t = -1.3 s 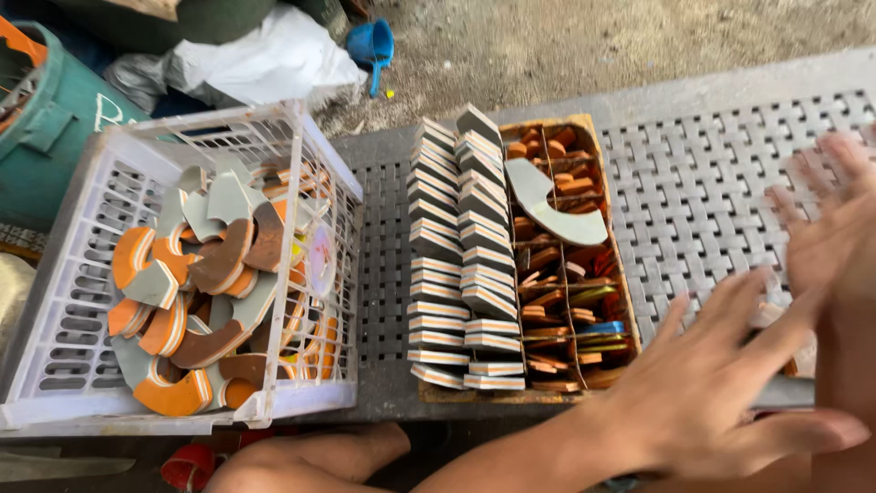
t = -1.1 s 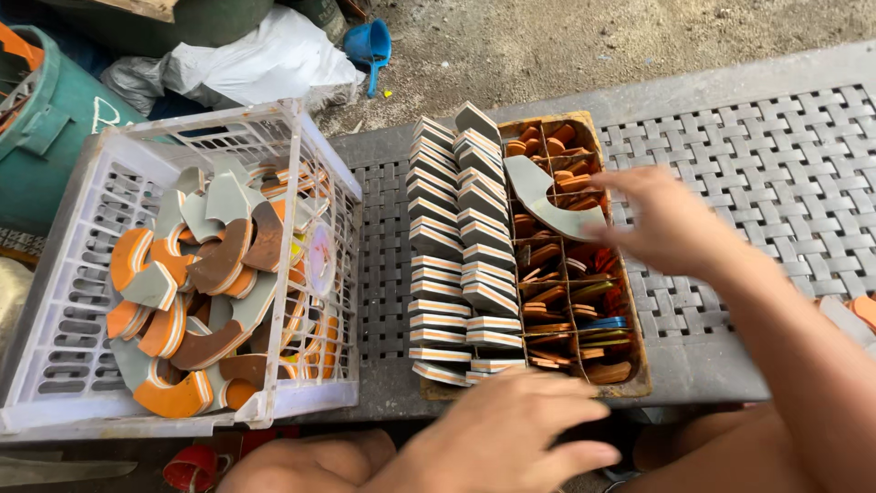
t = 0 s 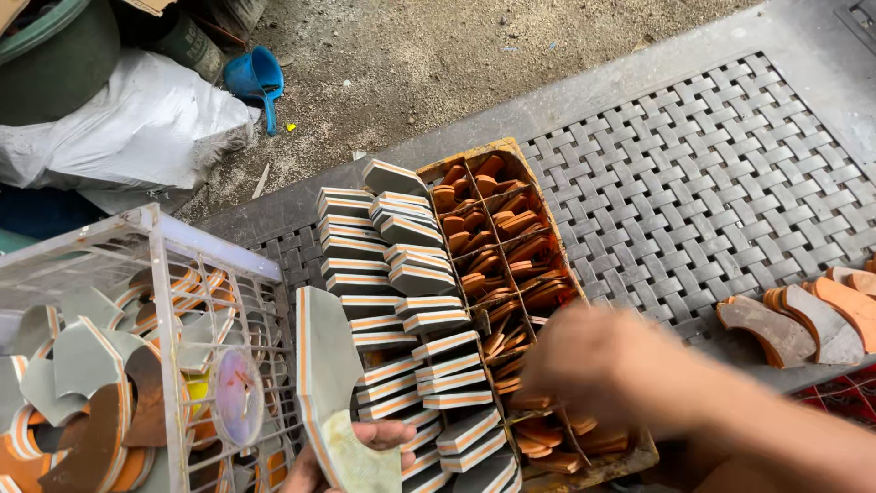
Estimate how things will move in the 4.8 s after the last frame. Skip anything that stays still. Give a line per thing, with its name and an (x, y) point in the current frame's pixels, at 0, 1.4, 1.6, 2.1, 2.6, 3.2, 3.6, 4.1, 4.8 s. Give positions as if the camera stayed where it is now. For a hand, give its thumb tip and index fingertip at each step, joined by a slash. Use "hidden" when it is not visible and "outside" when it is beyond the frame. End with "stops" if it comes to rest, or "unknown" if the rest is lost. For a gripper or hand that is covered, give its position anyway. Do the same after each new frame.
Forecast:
curved gray laminated piece with orange stripe: (333, 397) (343, 391) (343, 388) (344, 381) (363, 385) (350, 394) (403, 297) (504, 302) (535, 304)
thin curved orange piece: hidden hidden hidden hidden hidden (528, 348) (517, 337) (587, 299) (571, 348)
left hand: (343, 469)/(370, 425) (335, 465)/(368, 409) (333, 462)/(364, 408) (331, 459)/(365, 401) (338, 469)/(376, 411) (330, 486)/(372, 426) (380, 400)/(408, 354) (482, 412)/(504, 355) (571, 388)/(558, 336)
right hand: (551, 402)/(537, 385) (618, 242)/(618, 225) (617, 245)/(619, 227) (549, 220)/(547, 213) (521, 205)/(527, 198) (598, 399)/(562, 361) (521, 362)/(545, 334) (579, 312)/(576, 293) (584, 377)/(580, 329)

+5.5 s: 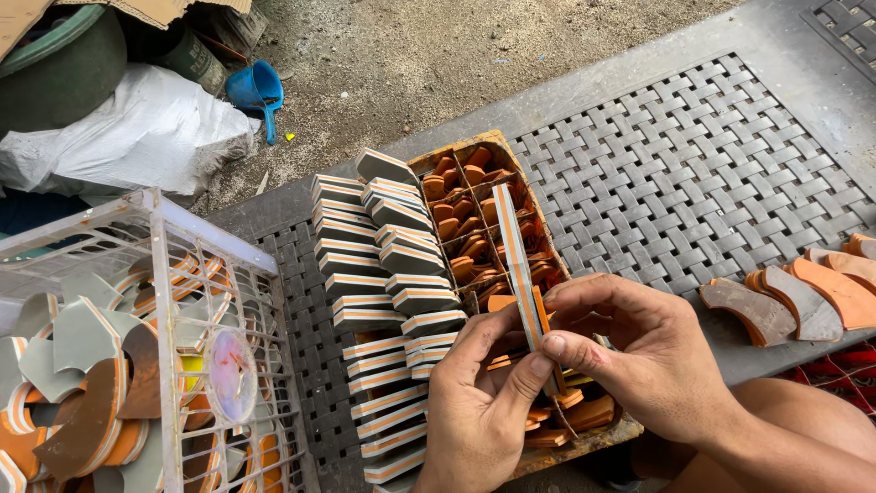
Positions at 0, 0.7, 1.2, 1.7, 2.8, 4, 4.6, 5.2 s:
curved gray laminated piece with orange stripe: (521, 285) (555, 278) (586, 290) (574, 293) (573, 295) (577, 304) (564, 278) (568, 285)
thin curved orange piece: (545, 329) (545, 353) (557, 330) (551, 325) (549, 323) (550, 326) (537, 335) (542, 340)
left hand: (548, 350)/(539, 307) (528, 353)/(522, 288) (570, 365)/(552, 320) (561, 359)/(554, 324) (556, 352)/(546, 325) (561, 357)/(552, 333) (575, 361)/(549, 334) (575, 365)/(553, 345)
right hand: (559, 344)/(552, 311) (577, 319)/(569, 271) (573, 326)/(559, 295) (558, 323)/(545, 292) (562, 323)/(550, 287) (556, 331)/(547, 302) (574, 304)/(577, 267) (581, 307)/(563, 293)

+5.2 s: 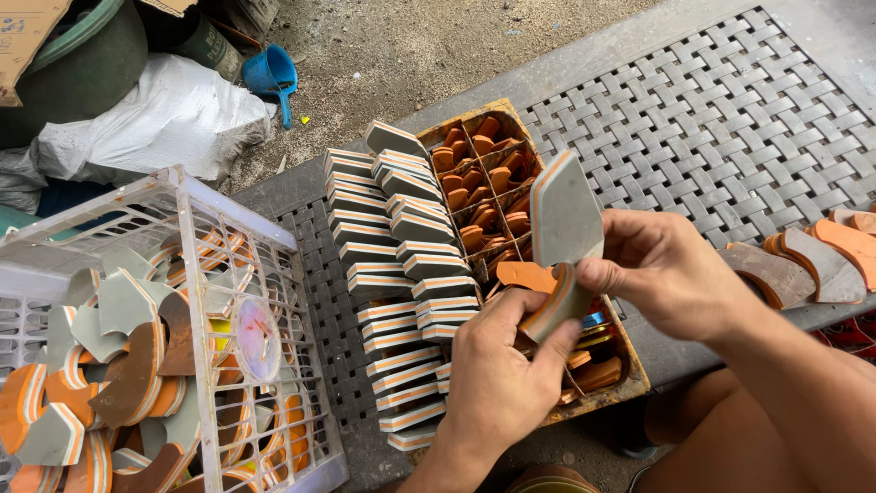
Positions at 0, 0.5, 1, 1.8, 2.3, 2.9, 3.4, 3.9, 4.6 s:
curved gray laminated piece with orange stripe: (568, 251) (581, 273) (511, 213) (382, 359) (425, 352) (435, 356) (442, 351) (440, 347) (448, 342)
thin curved orange piece: (543, 304) (557, 306) (488, 265) (384, 423) (438, 414) (445, 418) (447, 401) (448, 399) (449, 390)
thin curved orange piece: (524, 275) (524, 275) (524, 275) (520, 285) (466, 389) (461, 401) (459, 404) (459, 399) (468, 406)
left hand: (574, 326)/(553, 308) (585, 331)/(586, 310) (521, 298)/(523, 264) (391, 394)/(403, 355) (434, 389)/(443, 342) (439, 399)/(445, 346) (442, 397)/(447, 345) (462, 413)/(452, 339) (469, 409)/(452, 333)
right hand: (581, 271)/(565, 260) (589, 307)/(550, 262) (506, 279)/(482, 222) (514, 291)/(510, 247) (473, 378)/(462, 342) (467, 386)/(453, 351) (467, 380)/(455, 351) (467, 382)/(458, 351) (470, 376)/(461, 350)

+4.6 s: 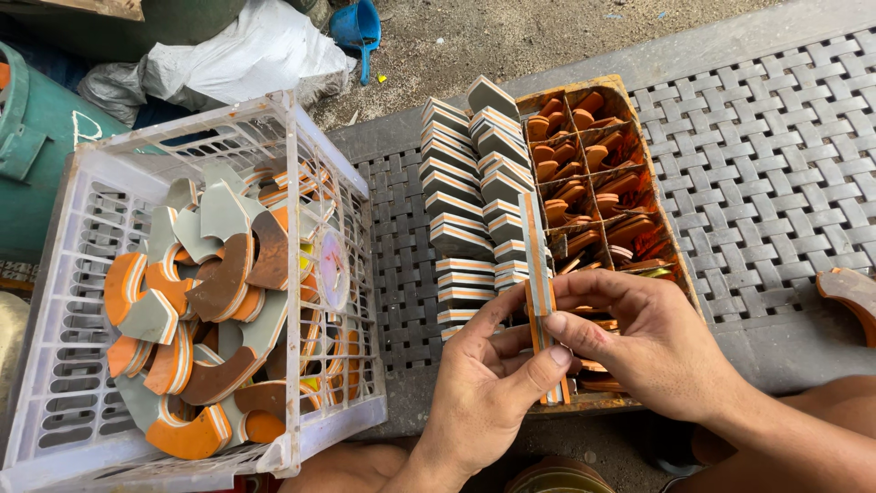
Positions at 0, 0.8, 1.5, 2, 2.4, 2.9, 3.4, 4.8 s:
curved gray laminated piece with orange stripe: (539, 290) (543, 290) (562, 274) (552, 296) (558, 299) (556, 294) (563, 278) (548, 271)
thin curved orange piece: (560, 349) (560, 338) (565, 332) (569, 342) (569, 361) (550, 342) (561, 333) (585, 319)
left hand: (561, 352)/(543, 283) (561, 360)/(560, 286) (556, 351)/(541, 325) (567, 366)/(574, 334) (562, 359)/(567, 324) (554, 357)/(543, 330) (564, 366)/(536, 330) (574, 354)/(535, 308)
right hand: (557, 325)/(545, 303) (562, 324)/(550, 297) (582, 303)/(565, 286) (573, 333)/(537, 290) (559, 329)/(539, 298) (573, 325)/(548, 286) (587, 302)/(556, 272) (581, 344)/(569, 302)

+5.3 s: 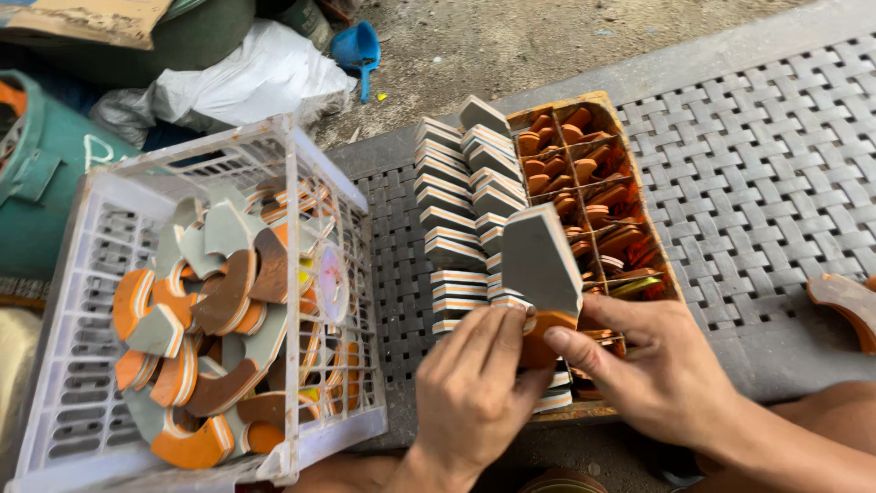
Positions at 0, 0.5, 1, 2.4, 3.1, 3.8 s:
curved gray laminated piece with orange stripe: (545, 285) (180, 227) (166, 229) stops
thin curved orange piece: (545, 340) (191, 260) (158, 232) (158, 232) (158, 232) hidden
thin curved orange piece: (450, 298) (313, 266) (175, 234) stops
left hand: (543, 354)/(518, 302) (233, 261)/(45, 218) (527, 450)/(489, 453) (405, 305)/(380, 272) (418, 307)/(379, 275) (420, 308)/(383, 275)
right hand: (564, 343)/(551, 308) (648, 248)/(664, 200) (637, 215)/(652, 208) (743, 278)/(775, 303) (714, 316)/(700, 307) (700, 321)/(696, 302)

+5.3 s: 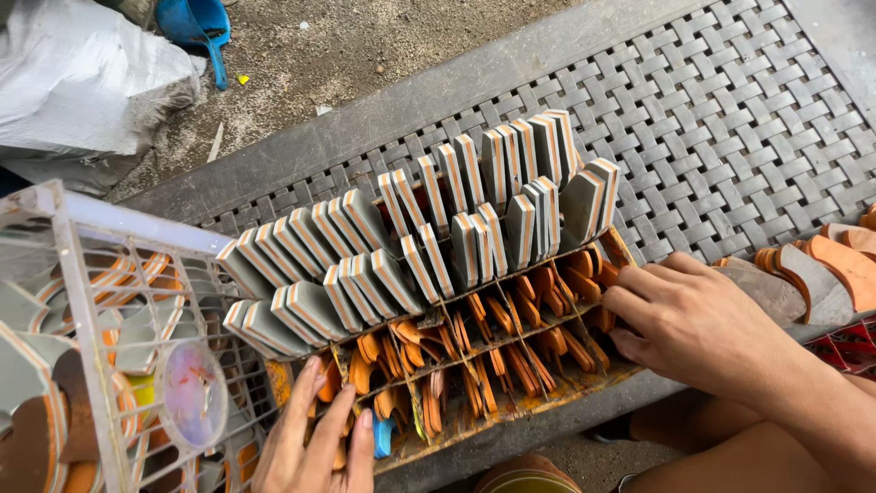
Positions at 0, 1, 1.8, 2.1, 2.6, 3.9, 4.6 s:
yellow divided crate filled with pieces: (445, 308) (448, 333) stops
thin curved orange piece: hidden hidden (621, 357) (632, 344) (511, 426) (412, 426) (464, 468)
curved gray laminated piece with orange stripe: (602, 194) (602, 194) (602, 194) (602, 194) (602, 194) (652, 261) (465, 368)
left hand: (358, 418)/(342, 391) (411, 446)/(396, 424) (412, 437)/(396, 415) (540, 449)/(535, 415) (516, 457)/(502, 395) (407, 447)/(420, 400) (458, 480)/(478, 437)
right hand: (622, 336)/(616, 308) (622, 351)/(616, 315) (636, 350)/(628, 318) (653, 331)/(629, 293) (585, 404)/(558, 335) (630, 231)/(637, 200) (473, 384)/(452, 319)

